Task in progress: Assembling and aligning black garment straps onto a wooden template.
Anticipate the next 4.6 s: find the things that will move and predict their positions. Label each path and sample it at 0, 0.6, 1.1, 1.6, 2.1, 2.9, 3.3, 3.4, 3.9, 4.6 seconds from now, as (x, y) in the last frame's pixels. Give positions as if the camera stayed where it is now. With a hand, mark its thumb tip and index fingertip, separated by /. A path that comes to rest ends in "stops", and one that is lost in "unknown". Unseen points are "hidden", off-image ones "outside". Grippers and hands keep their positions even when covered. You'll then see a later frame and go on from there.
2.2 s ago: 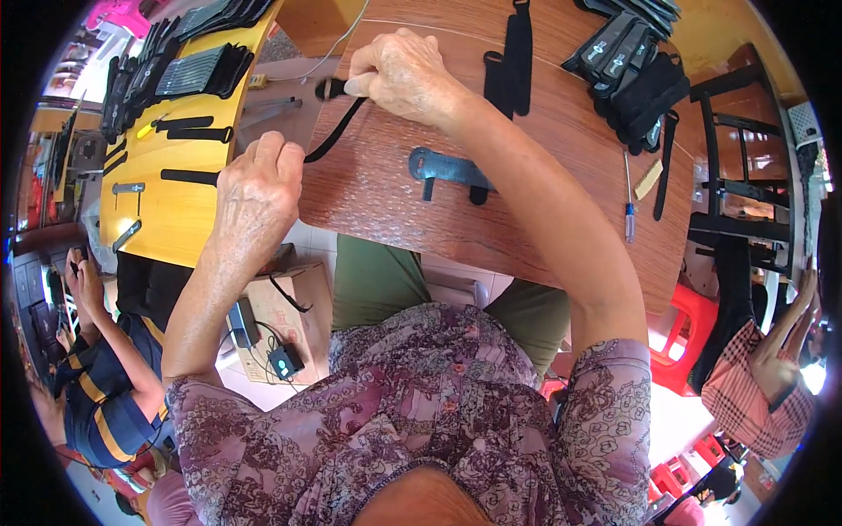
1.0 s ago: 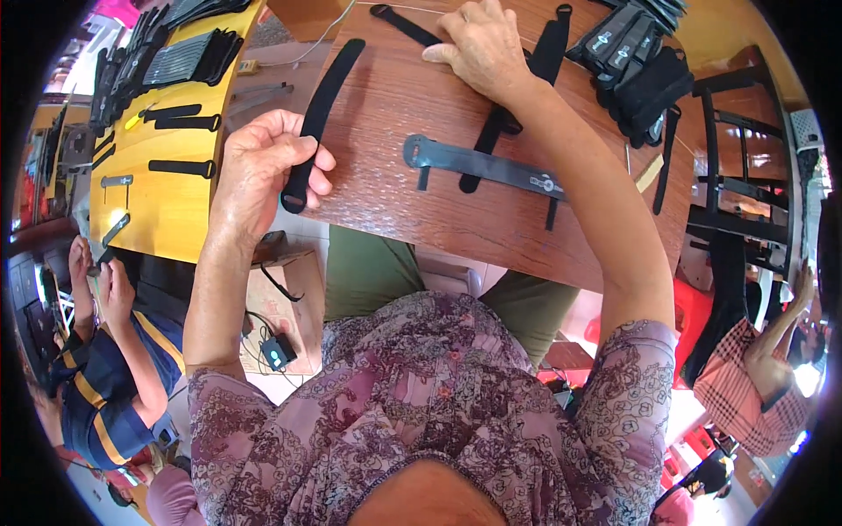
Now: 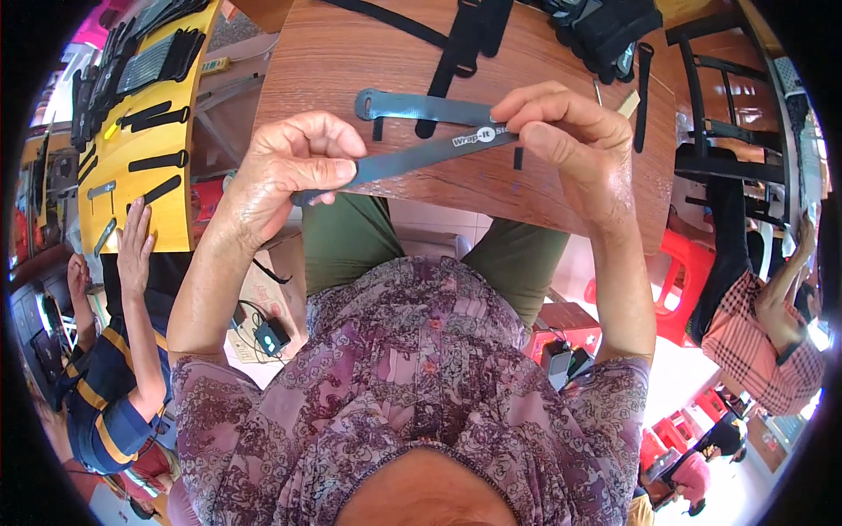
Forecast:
black strap with buckle and white logo: (414, 156) (440, 174) (438, 147) (447, 132) stops
left hand: (355, 164)/(357, 153) (360, 170)/(352, 169) (350, 129)/(352, 130) (360, 116)/(359, 120) (359, 116)/(357, 125) (358, 119)/(354, 128) (356, 121)/(352, 129) (356, 121)/(352, 129) (358, 121)/(350, 129) (361, 117)/(347, 109)
right hand: (519, 135)/(513, 116) (540, 183)/(540, 172) (539, 172)/(537, 169) (548, 147)/(545, 144) (547, 141)/(542, 139) stops

